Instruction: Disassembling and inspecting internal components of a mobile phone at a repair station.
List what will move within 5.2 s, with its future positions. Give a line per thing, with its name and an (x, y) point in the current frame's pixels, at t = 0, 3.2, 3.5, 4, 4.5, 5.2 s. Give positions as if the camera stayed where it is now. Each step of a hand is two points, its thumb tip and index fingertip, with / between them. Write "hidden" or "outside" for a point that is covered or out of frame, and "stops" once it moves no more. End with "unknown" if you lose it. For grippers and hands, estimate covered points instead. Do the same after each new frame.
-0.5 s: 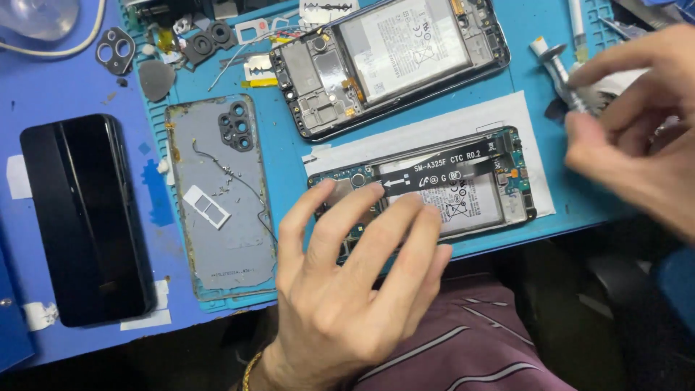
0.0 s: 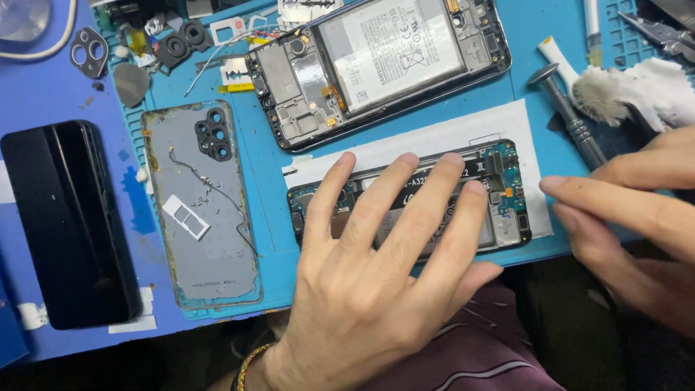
opened Samsung phone with black ribbon cable: (410, 204) (371, 190) (381, 190) (376, 192) (375, 196) (379, 203)
white cleaning brush: (614, 100) hidden hidden hidden (557, 130) (541, 167)
left hand: (500, 265)/(476, 194) (416, 192)/(424, 141) (445, 173)/(451, 123) (429, 193)/(439, 138) (421, 205)/(433, 145) (444, 189)/(454, 129)

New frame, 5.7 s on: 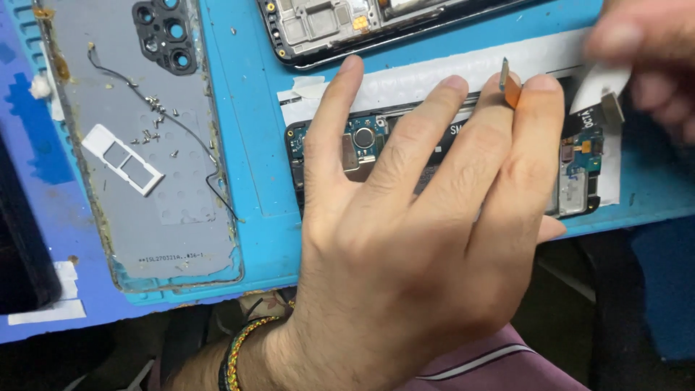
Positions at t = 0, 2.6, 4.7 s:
white cleaning brush: (597, 87) outside outside
left hand: (589, 149)/(554, 57) (650, 211)/(587, 127) (618, 183)/(603, 135)
right hand: (593, 33)/(604, 70) (626, 195)/(626, 179) (605, 174)/(561, 123)

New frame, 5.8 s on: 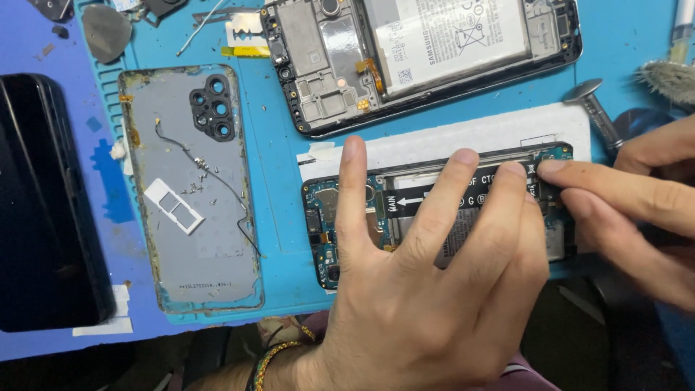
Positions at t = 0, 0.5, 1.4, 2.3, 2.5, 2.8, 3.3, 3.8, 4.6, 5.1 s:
opened Samsung phone with black ribbon cable: (439, 215) (440, 214) (441, 206) (439, 213) (436, 217) (433, 219) (434, 214) (434, 218) (424, 220) (435, 221)
left hand: (530, 237)/(529, 200) (528, 252)/(531, 197) outside/(320, 340) (270, 322)/(290, 294) (258, 326)/(288, 296) (255, 330)/(291, 298) (320, 335)/(317, 273) (332, 354)/(334, 258) (331, 328)/(344, 273) (359, 285)/(351, 274)
right hand: (582, 202)/(545, 152) (588, 222)/(554, 159) (521, 258)/(478, 233) (418, 264)/(390, 237) (410, 279)/(397, 240) (406, 277)/(400, 252) (478, 262)/(444, 225) (425, 278)/(385, 247) (434, 274)/(400, 246) (458, 277)/(424, 243)

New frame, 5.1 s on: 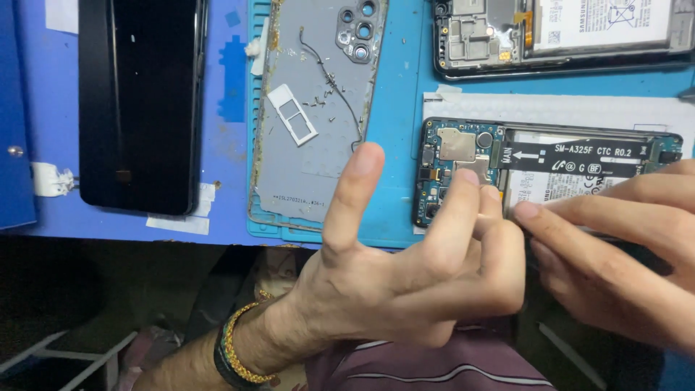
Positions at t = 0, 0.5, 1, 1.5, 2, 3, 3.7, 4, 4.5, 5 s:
opened Samsung phone with black ribbon cable: (548, 179) (531, 179) (540, 244) (586, 97) (578, 144) (574, 248) (611, 231) stops
left hand: (495, 209)/(487, 199) (470, 244)/(489, 118) (437, 257)/(473, 225) unknown
right hand: (544, 243)/(522, 203) (549, 252)/(596, 142) (585, 261)/(556, 190) (658, 163)/(684, 136) (664, 176)/(690, 157) outside outside outside outside unknown

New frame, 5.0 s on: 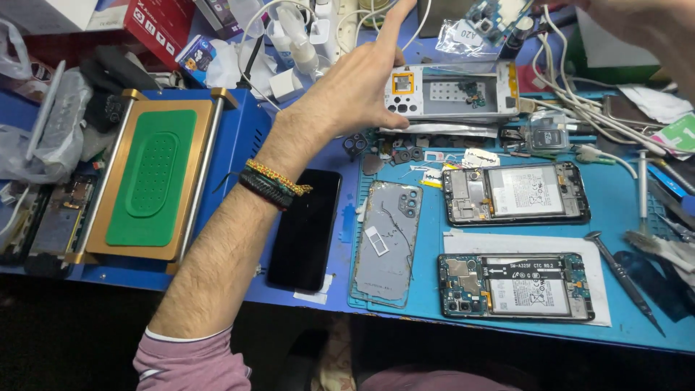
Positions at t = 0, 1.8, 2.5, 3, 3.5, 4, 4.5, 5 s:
opened Samsung phone with black ribbon cable: (515, 286) (515, 286) (515, 286) (527, 274) (514, 270) (514, 261) (511, 268) (510, 272)
silver phone midframe: (452, 91) (440, 118) (535, 265) (518, 273) (515, 275) (512, 270) (522, 270) (519, 272)
loose blue circuit board: (502, 17) (417, 81) stops
left hand: (404, 130)/(416, 4) (377, 178)/(359, 79) (472, 305)/(492, 227) (468, 308)/(471, 229) (463, 310)/(460, 225) (460, 311)/(472, 238) (446, 314)/(464, 251) (461, 300)/(465, 256)

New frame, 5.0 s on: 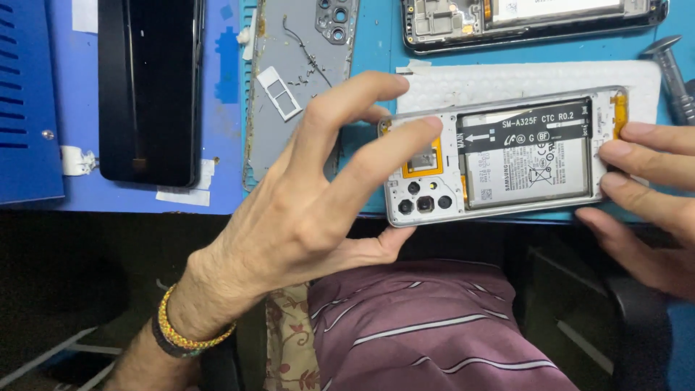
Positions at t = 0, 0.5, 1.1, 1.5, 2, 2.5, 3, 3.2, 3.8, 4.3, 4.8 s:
opened Samsung phone with black ribbon cable: (507, 155) (537, 171) hidden hidden hidden hidden hidden hidden hidden hidden hidden
silver phone midframe: (507, 155) (511, 172) (587, 173) (663, 34) hidden hidden hidden hidden outside (652, 88) (616, 128)
left hand: (420, 206)/(428, 131) (415, 186)/(429, 181) (526, 265)/(504, 167) (571, 126)/(485, 50) (616, 150)/(618, 141) (583, 152)/(570, 166) (534, 129)/(542, 94) (532, 113)/(540, 87) (525, 90)/(542, 37) (587, 106)/outside (490, 209)/(500, 22)
right hand: (588, 216)/(613, 179) (585, 214)/(610, 179) (665, 142)/(694, 110) (693, 134)/outside outside (651, 137)/(684, 87) (575, 148)/(627, 143) (569, 144)/(624, 142) (612, 117)/(635, 112) outside (574, 182)/(577, 193)

